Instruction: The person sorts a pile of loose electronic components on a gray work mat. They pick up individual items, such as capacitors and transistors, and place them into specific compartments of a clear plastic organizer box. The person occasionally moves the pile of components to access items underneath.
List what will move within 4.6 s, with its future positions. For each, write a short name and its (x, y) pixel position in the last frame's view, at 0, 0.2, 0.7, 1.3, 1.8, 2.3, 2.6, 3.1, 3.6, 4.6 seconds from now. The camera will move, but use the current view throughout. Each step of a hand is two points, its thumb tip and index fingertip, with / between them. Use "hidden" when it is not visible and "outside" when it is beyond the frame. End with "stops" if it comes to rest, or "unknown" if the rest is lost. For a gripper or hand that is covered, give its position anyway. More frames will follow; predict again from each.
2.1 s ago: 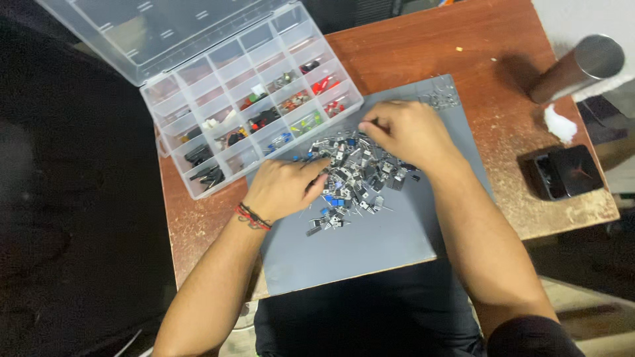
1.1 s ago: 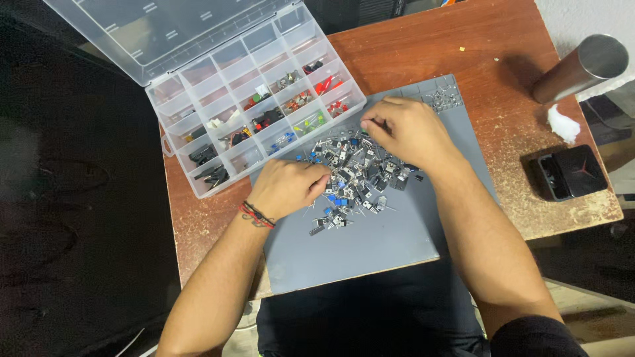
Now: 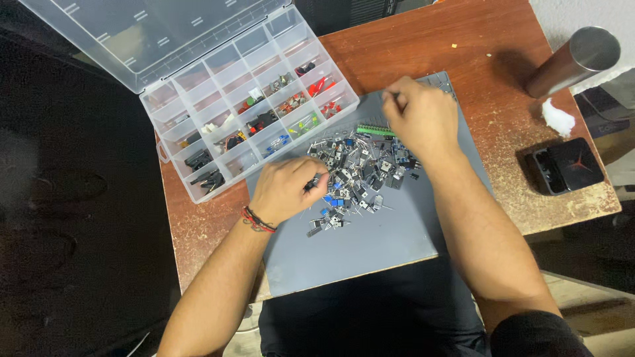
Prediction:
flat black rectangular component: hidden hidden hidden hidden hidden (377, 166) (338, 162) (325, 156) stops
left hand: (325, 172)/(323, 175) (325, 171)/(324, 175) (323, 171)/(326, 172) (322, 169)/(326, 167) (314, 165)/(324, 161) (316, 168)/(324, 166) (327, 173)/(329, 157) (316, 162)/(320, 153) (317, 159)/(319, 154) (312, 161)/(314, 160)
right hand: (386, 99)/(391, 96) (375, 115)/(372, 112) (374, 131)/(373, 127) (374, 125)/(374, 113) (370, 171)/(374, 164) (370, 175)/(375, 165) (346, 163)/(351, 158) (336, 155)/(333, 151) (332, 152)/(331, 147) (331, 155)/(326, 148)

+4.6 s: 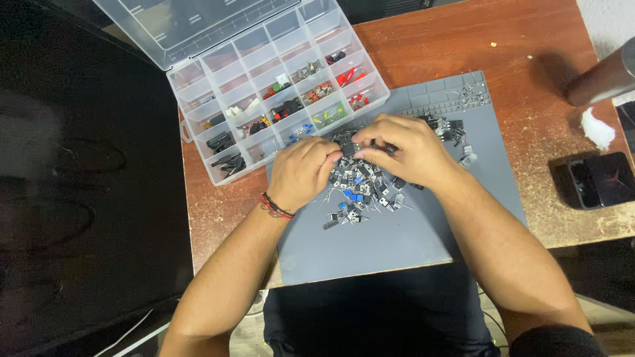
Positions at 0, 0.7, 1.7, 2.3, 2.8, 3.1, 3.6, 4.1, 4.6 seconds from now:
left hand: (337, 153)/(338, 151) (342, 154)/(340, 144) (376, 223)/(345, 204) (380, 235)/(372, 204) (341, 206)/(330, 192) (350, 190)/(320, 186) (298, 162)/(276, 165) (311, 167)/(285, 183) (327, 137)/(317, 164)
right hand: (358, 148)/(354, 141) (355, 149)/(350, 140) (340, 143)/(338, 140) (239, 156)/(234, 138) (293, 272)/(298, 274) (250, 317)/(252, 314) (257, 305)/(244, 298) (260, 314)/(246, 264) (376, 144)/(380, 151)

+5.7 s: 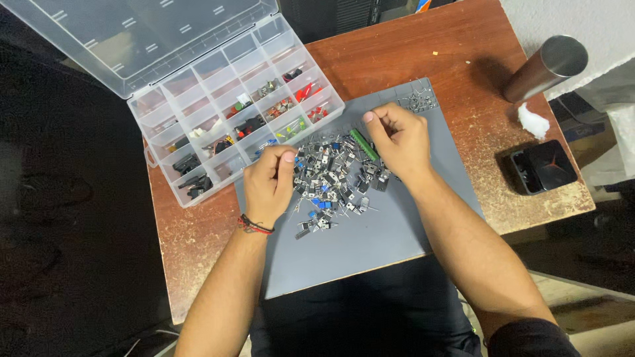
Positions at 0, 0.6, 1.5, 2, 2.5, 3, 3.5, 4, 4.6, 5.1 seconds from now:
small blue circuit board: (383, 149) (383, 149) (383, 149) (393, 145) (330, 164) stops
left hand: (285, 152)/(294, 155) (299, 164)/(304, 180) (299, 171)/(307, 180) (305, 170)/(306, 180) (321, 169)/(321, 157) (316, 165)/(320, 162) (317, 165)/(313, 151) (318, 166)/(317, 154) (315, 166)/(317, 166) (316, 165)/(317, 163)
right hand: (370, 115)/(369, 125) (384, 101)/(374, 109) (391, 157)/(387, 133) (391, 154)/(390, 143) (336, 173)/(344, 167) (339, 170)/(340, 157) (342, 162)/(337, 144) (343, 160)/(335, 143) (339, 168)/(334, 146) (340, 168)/(334, 149)

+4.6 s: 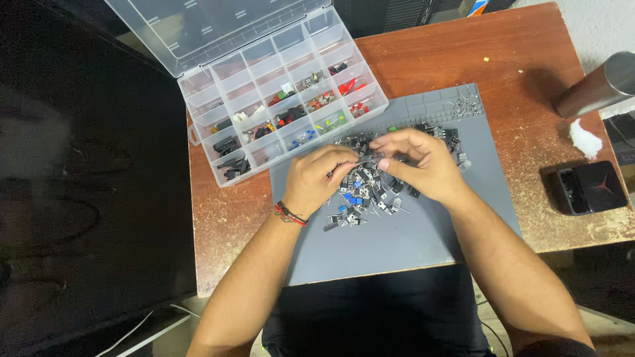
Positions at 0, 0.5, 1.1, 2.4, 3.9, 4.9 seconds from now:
small blue circuit board: (370, 157) (370, 156) (365, 156) (371, 165) hidden (224, 125)
left hand: (356, 160)/(358, 160) (357, 160)/(359, 158) (357, 159)/(361, 148) (352, 158)/(354, 166) (203, 124)/(200, 121) (357, 163)/(358, 148)
right hand: (379, 165)/(376, 143) (378, 166)/(375, 146) (376, 165)/(374, 143) (370, 173)/(372, 159) (378, 153)/(375, 153) (425, 121)/(434, 99)

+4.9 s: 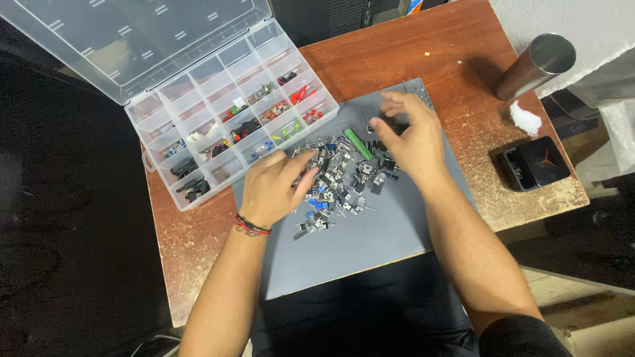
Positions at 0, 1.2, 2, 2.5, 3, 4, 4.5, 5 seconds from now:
left hand: (314, 169)/(313, 154) (300, 165)/(302, 153) (301, 164)/(302, 153) (301, 164)/(302, 153) (300, 164)/(301, 154) (304, 167)/(306, 159) (347, 206)/(341, 187) (344, 206)/(335, 201)
right hand: (375, 120)/(379, 98) (373, 133)/(367, 120) (358, 142)/(360, 129) (357, 135)/(359, 130) (360, 137)/(353, 107) (370, 129)/(383, 85) (363, 129)/(366, 97) (364, 127)/(365, 100)

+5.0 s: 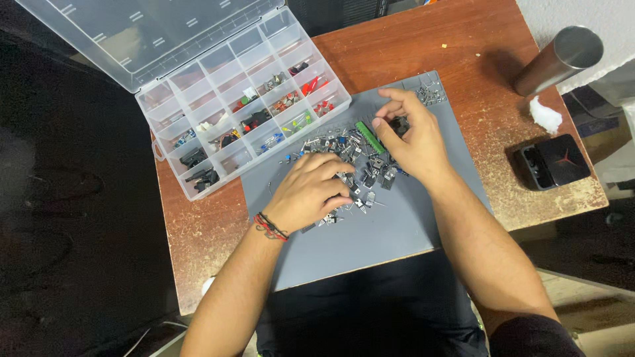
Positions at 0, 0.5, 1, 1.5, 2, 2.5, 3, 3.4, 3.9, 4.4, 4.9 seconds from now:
small black chip with pins: hidden hidden hidden (399, 175) (391, 185) (328, 145) (318, 144) stops
left hand: (354, 201)/(345, 196) (352, 195)/(350, 188) (337, 172)/(339, 169) (331, 167)/(337, 160) (330, 165)/(333, 158) (308, 147)/(307, 128) (311, 148)/(312, 135) (314, 150)/(314, 140) (315, 150)/(316, 139) (316, 149)/(318, 142) (311, 147)/(313, 140)
right hand: (377, 121)/(379, 93) (374, 122)/(372, 107) (372, 163)/(375, 154) (394, 183)/(394, 169) (384, 189)/(387, 175) (332, 160)/(335, 144) (321, 152)/(317, 138) (324, 148)/(321, 138) stops

